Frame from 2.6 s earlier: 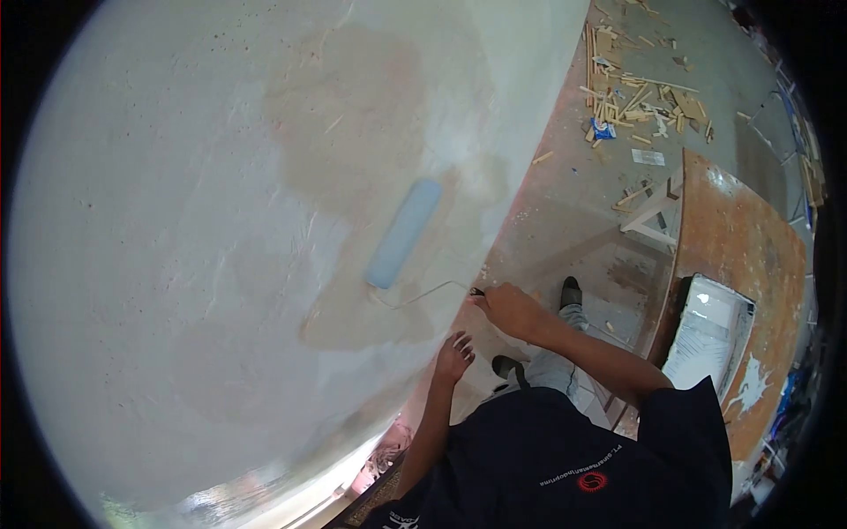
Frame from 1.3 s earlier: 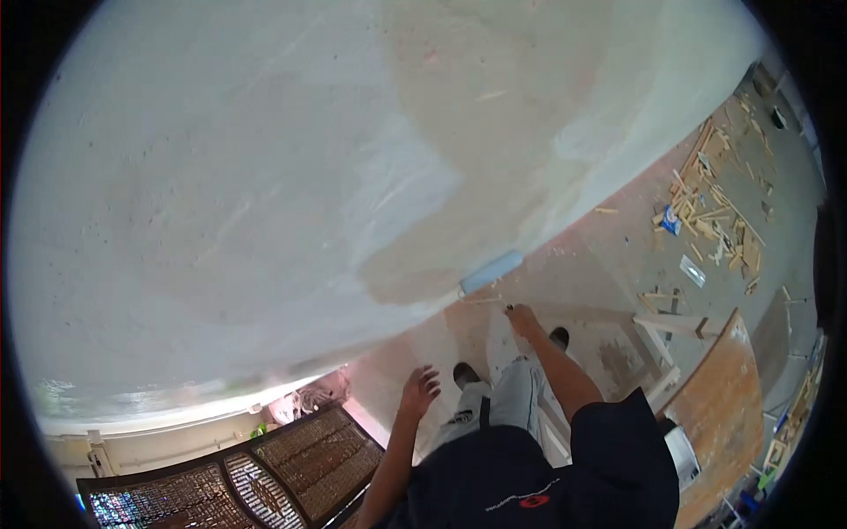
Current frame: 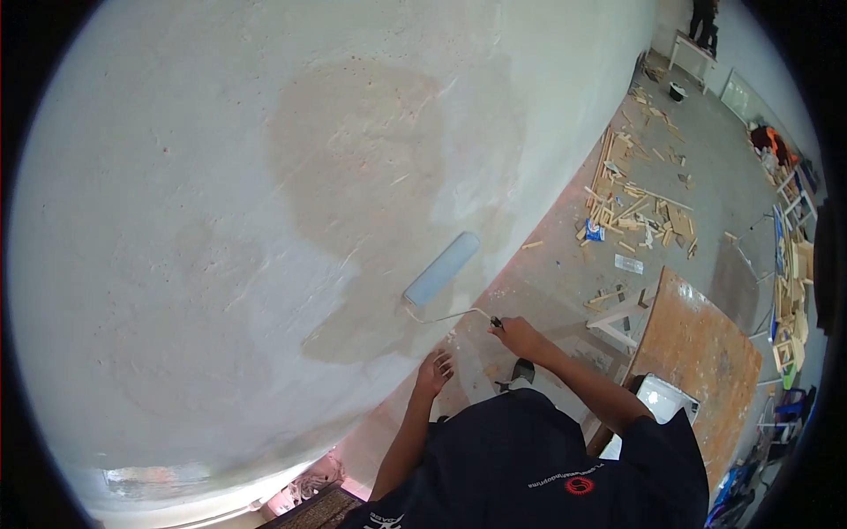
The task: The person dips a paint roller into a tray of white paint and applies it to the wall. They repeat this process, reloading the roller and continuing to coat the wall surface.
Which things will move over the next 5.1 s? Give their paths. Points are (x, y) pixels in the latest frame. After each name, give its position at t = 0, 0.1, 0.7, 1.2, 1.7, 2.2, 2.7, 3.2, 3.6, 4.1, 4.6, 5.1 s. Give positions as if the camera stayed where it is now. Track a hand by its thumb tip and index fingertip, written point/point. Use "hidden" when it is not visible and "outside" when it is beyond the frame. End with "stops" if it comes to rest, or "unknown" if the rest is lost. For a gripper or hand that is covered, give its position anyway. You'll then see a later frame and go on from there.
blue paint roller: (442, 268) (441, 267) (443, 246) (436, 294) (378, 306) (407, 321) (370, 316) (363, 295) (437, 286) (446, 284) (401, 241) (408, 246)
left hand: (437, 351)/(443, 350) (437, 347)/(444, 346) (456, 339)/(464, 338) (474, 358)/(487, 360) (451, 393)/(459, 376) (471, 371)/(480, 362) (470, 399)/(471, 377) (453, 371)/(460, 368) (487, 333)/(494, 336) (491, 326)/(498, 331) (492, 320)/(499, 324) (494, 312)/(497, 314)
right hand: (490, 331)/(504, 333) (491, 330)/(504, 334) (500, 313)/(512, 319) (500, 360)/(507, 356) (443, 395)/(445, 383) (468, 377)/(469, 368) (455, 391)/(465, 376) (449, 379)/(451, 368) (487, 351)/(488, 349) (492, 348)/(493, 346) (493, 351)/(489, 346) (491, 343)/(487, 340)

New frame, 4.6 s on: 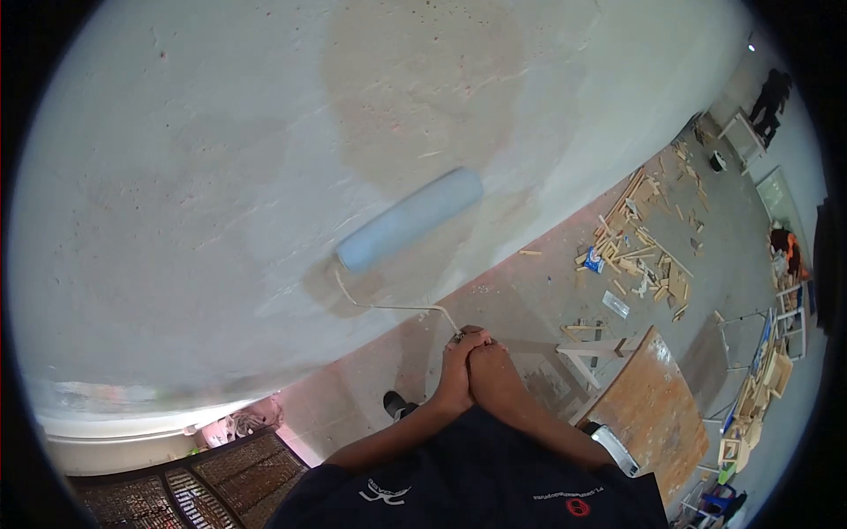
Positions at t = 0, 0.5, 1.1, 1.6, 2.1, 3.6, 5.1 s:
blue paint roller: (409, 220) (414, 226) (422, 235) (421, 236) (418, 241) (428, 276) (375, 149)
left hand: (479, 335)/(484, 340) (483, 326)/(485, 328) (478, 329)/(480, 331) (487, 319)/(487, 319) (478, 338)/(480, 340) (491, 356)/(495, 362) (491, 291)/(498, 288)
right hand: (469, 365)/(467, 358) (468, 353)/(465, 348) (467, 355)/(467, 351) (471, 345)/(471, 343) (462, 361)/(461, 353) (487, 369)/(488, 376) (493, 307)/(477, 305)

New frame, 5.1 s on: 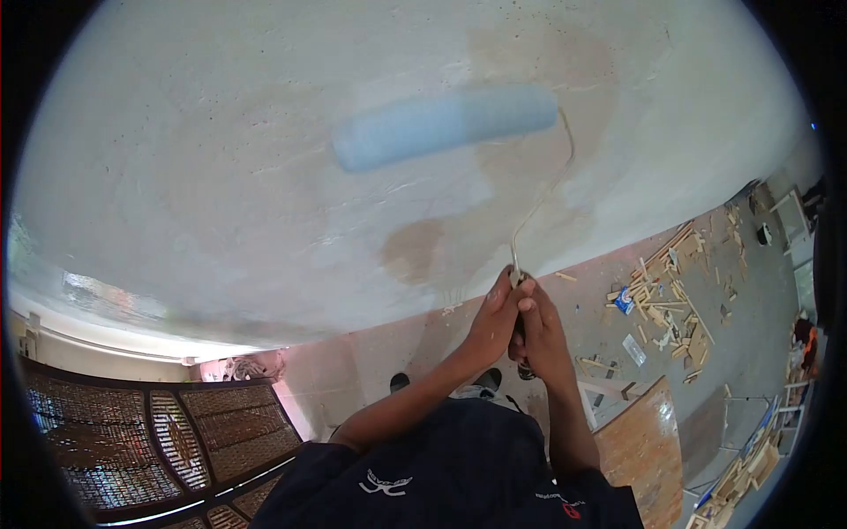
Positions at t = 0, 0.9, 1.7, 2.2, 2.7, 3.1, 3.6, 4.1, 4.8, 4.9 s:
blue paint roller: (446, 124) (460, 261) (483, 256) (491, 269) (557, 203) (542, 243) (591, 192) (562, 239) (563, 236) (542, 255)
left hand: (523, 281)/(530, 282) (487, 325)/(497, 335) (488, 331)/(500, 344) (489, 323)/(501, 331) (537, 315)/(549, 319) (562, 306)/(571, 321) (641, 265)/(642, 285) (593, 274)/(597, 280) (604, 259)/(612, 264) (575, 265)/(583, 270)
right hand: (522, 295)/(507, 292) (489, 333)/(485, 342) (498, 336)/(499, 348) (495, 329)/(494, 335) (592, 312)/(599, 316) (558, 316)/(560, 319) (647, 281)/(643, 280) (590, 283)/(592, 282) (606, 262)/(609, 264) (575, 267)/(580, 268)

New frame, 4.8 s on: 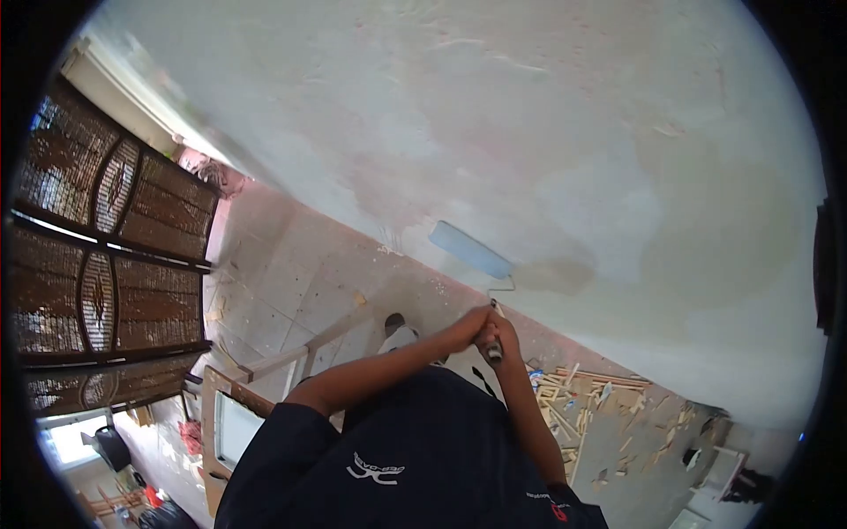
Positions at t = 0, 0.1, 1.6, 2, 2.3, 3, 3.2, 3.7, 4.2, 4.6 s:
blue paint roller: (471, 250) (451, 253) (479, 263) (506, 259) (446, 263) (385, 234) (386, 235) (466, 212) (439, 217) (564, 189)
left hand: (492, 308)/(495, 320) (473, 292)/(476, 303) (549, 317)/(553, 320) (590, 318)/(595, 330) (482, 280)/(487, 294) (450, 281)/(456, 278) (426, 263)/(433, 263) (564, 302)/(560, 304) (545, 303)/(546, 290) (646, 413)/(651, 383)
right hand: (490, 312)/(491, 316) (470, 293)/(472, 297) (532, 336)/(528, 325) (571, 327)/(561, 324) (483, 291)/(484, 293) (438, 296)/(439, 275) (433, 278)/(436, 265) (565, 323)/(564, 312) (547, 305)/(537, 299) (667, 398)/(650, 391)

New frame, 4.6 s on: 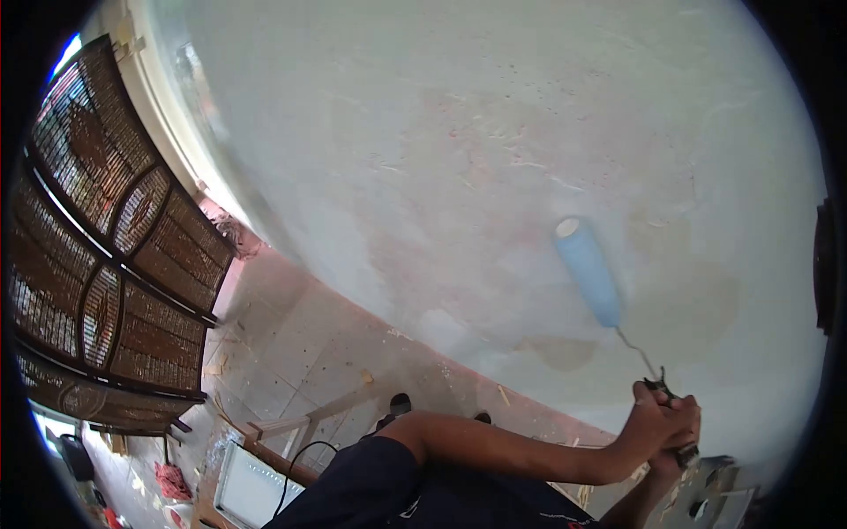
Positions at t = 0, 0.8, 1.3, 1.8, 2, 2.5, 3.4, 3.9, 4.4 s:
blue paint roller: (588, 271) (558, 284) (636, 262) (505, 279) (518, 276) (626, 253) (600, 247) (646, 262) (557, 384)
left hand: (660, 415)/(660, 398) (631, 389)/(615, 384) (689, 429)/(666, 406) (563, 348)/(556, 353) (581, 352)/(573, 354) (693, 415)/(669, 399) (692, 393)/(662, 382) (699, 417)/(685, 398) (608, 433)/(605, 427)
right hand: (673, 402)/(660, 401) (625, 383)/(613, 376) (677, 412)/(672, 410) (556, 345)/(553, 346) (584, 358)/(575, 353) (692, 403)/(685, 401) (682, 380)/(673, 379) (701, 405)/(693, 404) (603, 453)/(601, 450)

